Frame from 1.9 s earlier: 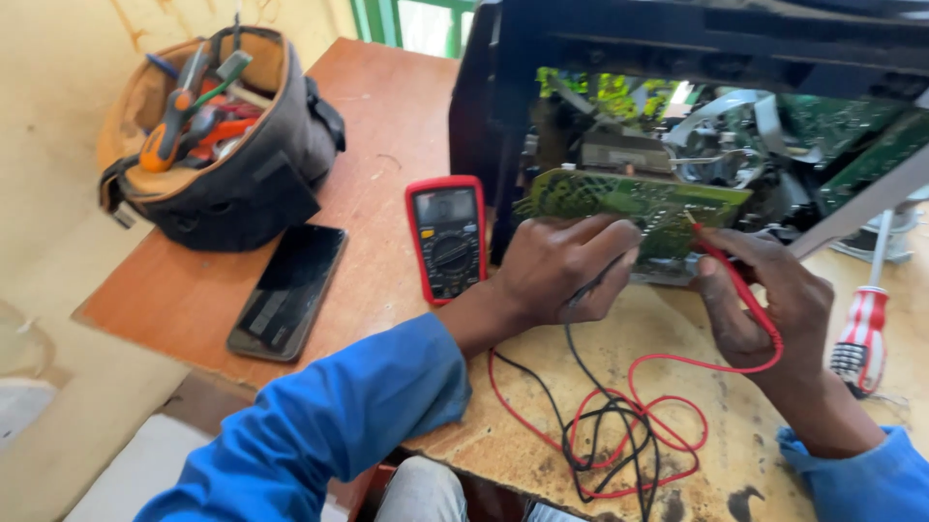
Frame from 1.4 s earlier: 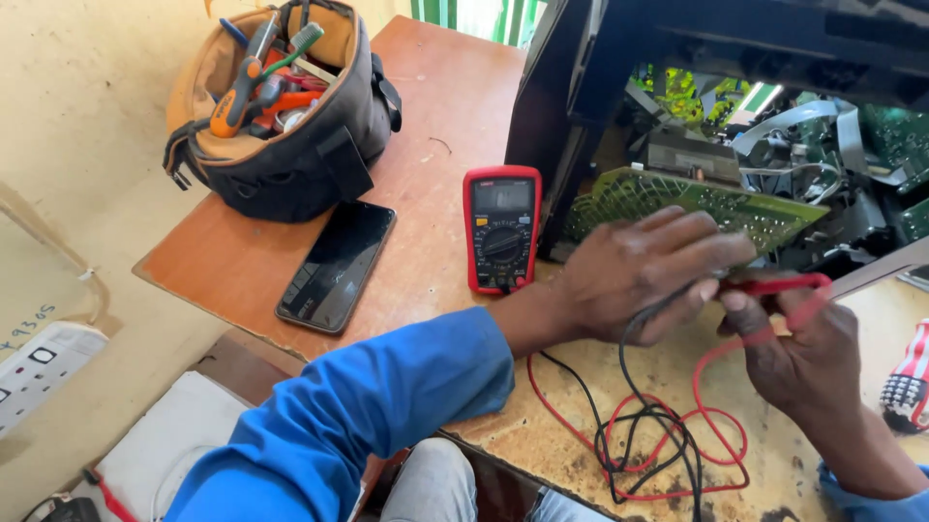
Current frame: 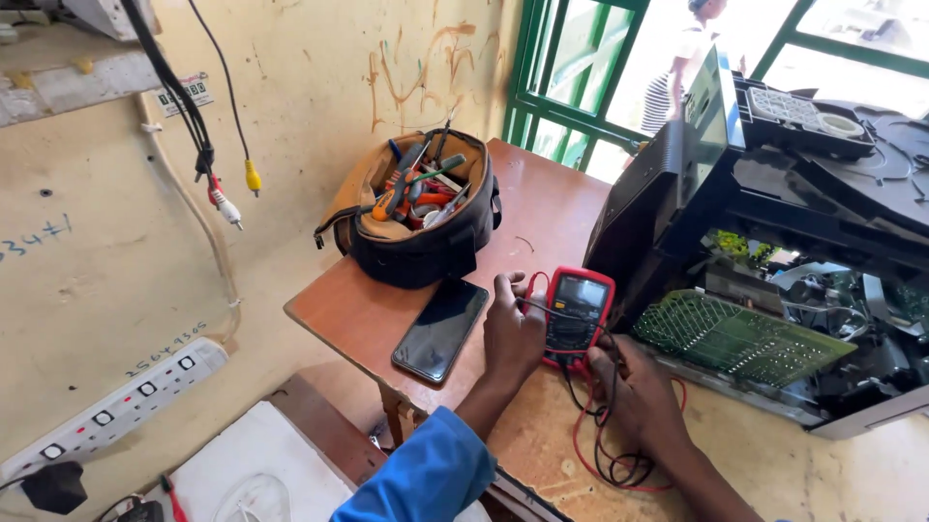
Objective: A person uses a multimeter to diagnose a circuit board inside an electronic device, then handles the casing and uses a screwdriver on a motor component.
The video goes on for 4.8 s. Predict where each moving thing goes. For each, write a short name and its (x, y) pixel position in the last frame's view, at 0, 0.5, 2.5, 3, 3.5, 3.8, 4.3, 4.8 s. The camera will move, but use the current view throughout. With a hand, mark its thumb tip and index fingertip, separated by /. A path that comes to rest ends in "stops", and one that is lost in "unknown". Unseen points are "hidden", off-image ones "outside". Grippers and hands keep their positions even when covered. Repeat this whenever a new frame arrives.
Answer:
red test probe with lead: (528, 290) hidden (513, 308) stops
black test probe with lead: (524, 302) hidden (504, 320) stops
black side panel with one vent row: hidden hidden hidden hidden outside (870, 280) (775, 302) (777, 304)
left hand: (534, 294)/(526, 278) (525, 349)/(528, 295) (927, 504)/outside (734, 464)/(743, 454) (634, 376)/(648, 373) (667, 345)/(648, 312) (656, 252)/(648, 230) (673, 251)/(665, 224)
right hand: (594, 351)/(585, 353) (639, 338)/(640, 325) unknown

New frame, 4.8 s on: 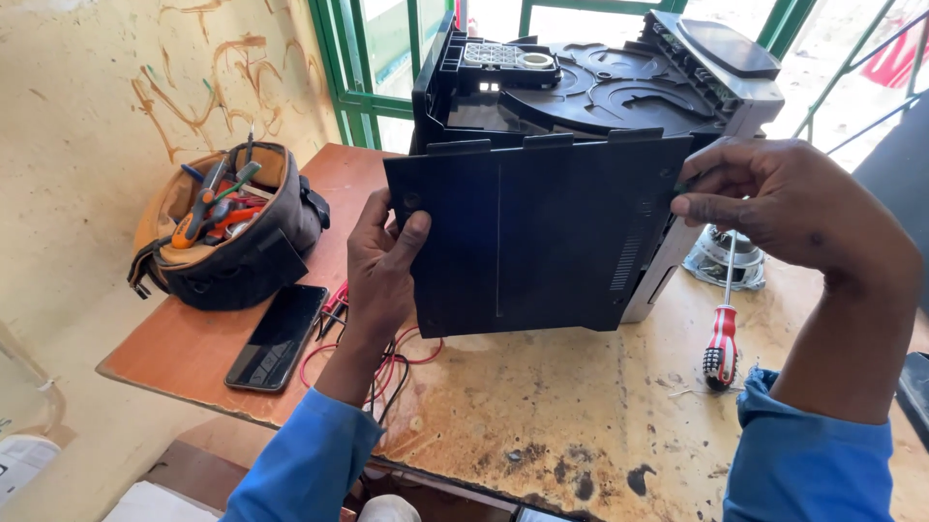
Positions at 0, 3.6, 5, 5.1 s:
black side panel with one vent row: (530, 235) (532, 237) (549, 235) (566, 233)
left hand: (424, 213)/(423, 191) (442, 293)/(428, 276) (456, 286)/(442, 270) (457, 285)/(442, 268)

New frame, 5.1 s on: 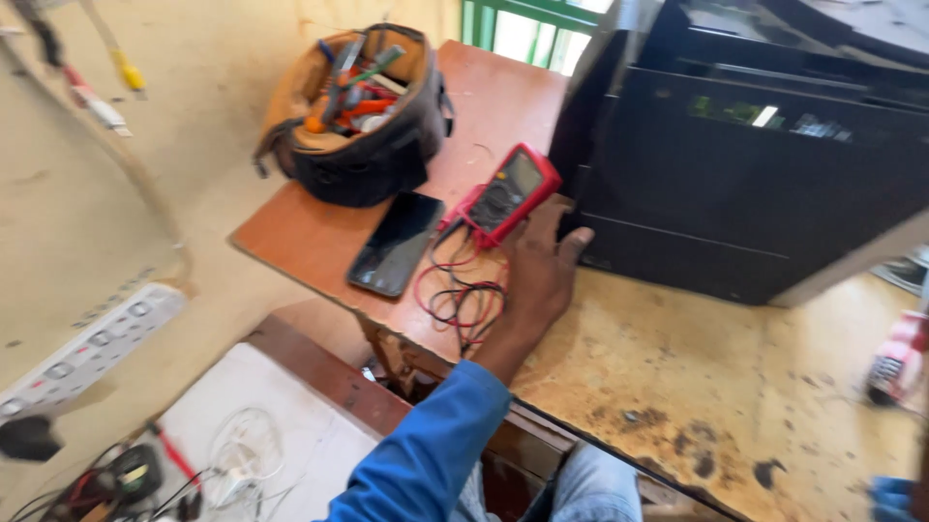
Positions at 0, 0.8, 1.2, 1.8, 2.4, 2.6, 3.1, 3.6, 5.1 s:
black side panel with one vent row: (733, 186) (734, 198) (768, 205) outside outside outside outside outside outside
left hand: (590, 223)/(573, 201) (584, 231)/(576, 215) (607, 256)/(598, 234) outside outside outside outside outside outside
right hand: (875, 236)/(894, 230) (844, 255)/(882, 243) outside outside unknown

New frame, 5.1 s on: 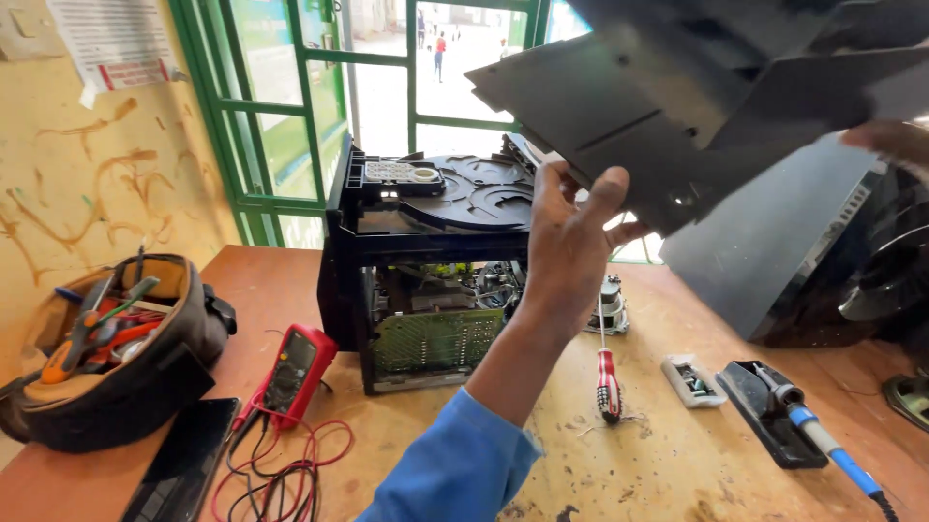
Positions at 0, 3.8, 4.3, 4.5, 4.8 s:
black side panel with three vent rows: hidden hidden (859, 258) (792, 355) (658, 427)
black casing cover with folded sides: (777, 61) (882, 90) (775, 78) (775, 78) hidden
left hand: (618, 171)/(603, 171) (859, 100)/(769, 134) (672, 188)/(703, 178) (614, 302)/(615, 268) (444, 453)/(492, 415)

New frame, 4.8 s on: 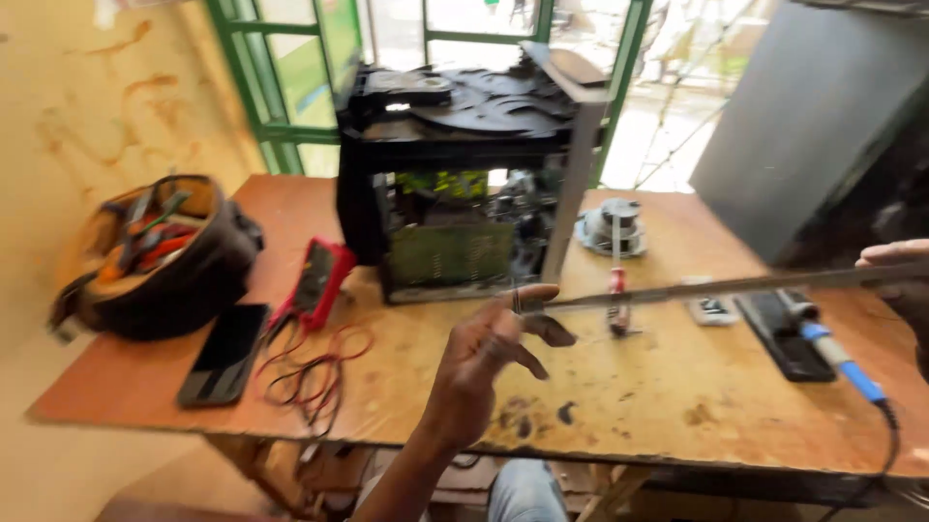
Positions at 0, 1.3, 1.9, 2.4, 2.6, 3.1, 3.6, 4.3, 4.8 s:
black side panel with three vent rows: (711, 289) (467, 230) (468, 225) (462, 225) (462, 225) (464, 224) (460, 227) (433, 249) (257, 233)
left hand: (510, 311)/(549, 291) (382, 248)/(372, 240) (385, 250)/(372, 239) (391, 242)/(373, 237) (393, 241)/(375, 239) (390, 253)/(375, 235) (384, 269)/(377, 261) (330, 271)/(337, 308) (180, 292)/(199, 295)

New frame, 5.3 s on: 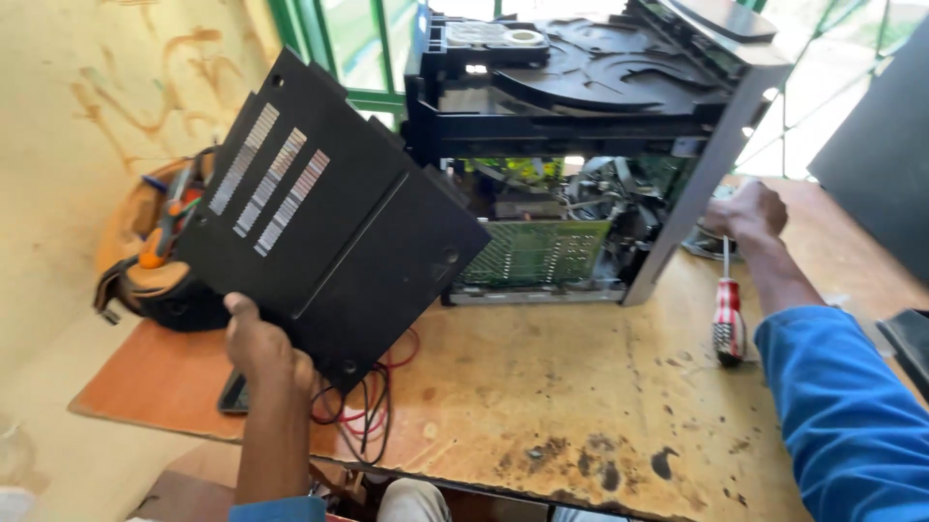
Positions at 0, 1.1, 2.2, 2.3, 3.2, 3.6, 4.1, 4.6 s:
black side panel with three vent rows: (331, 225) (333, 247) (395, 226) stops
screwdriver with stars-and-stripes handle: (727, 307) (727, 307) (727, 307) (727, 307) (790, 402) (806, 397) (811, 398) (812, 381)
round silver motor: (711, 232) (709, 300) (729, 296) (728, 297) (725, 290) stops
left hand: (233, 297)/(257, 287) (325, 224)/(328, 228) (698, 297)/(700, 277) (698, 293)/(698, 279) (707, 281)/(707, 288) (707, 265)/(710, 279) (710, 269)/(704, 280) (707, 286)/(703, 280)
right hand: (712, 209)/(735, 211) (695, 296)/(717, 258) (758, 371)/(780, 380) (744, 403)/(769, 396) (764, 412)/(751, 395) (772, 407)/(750, 393) (777, 413)/(768, 400) (785, 422)/(787, 410)

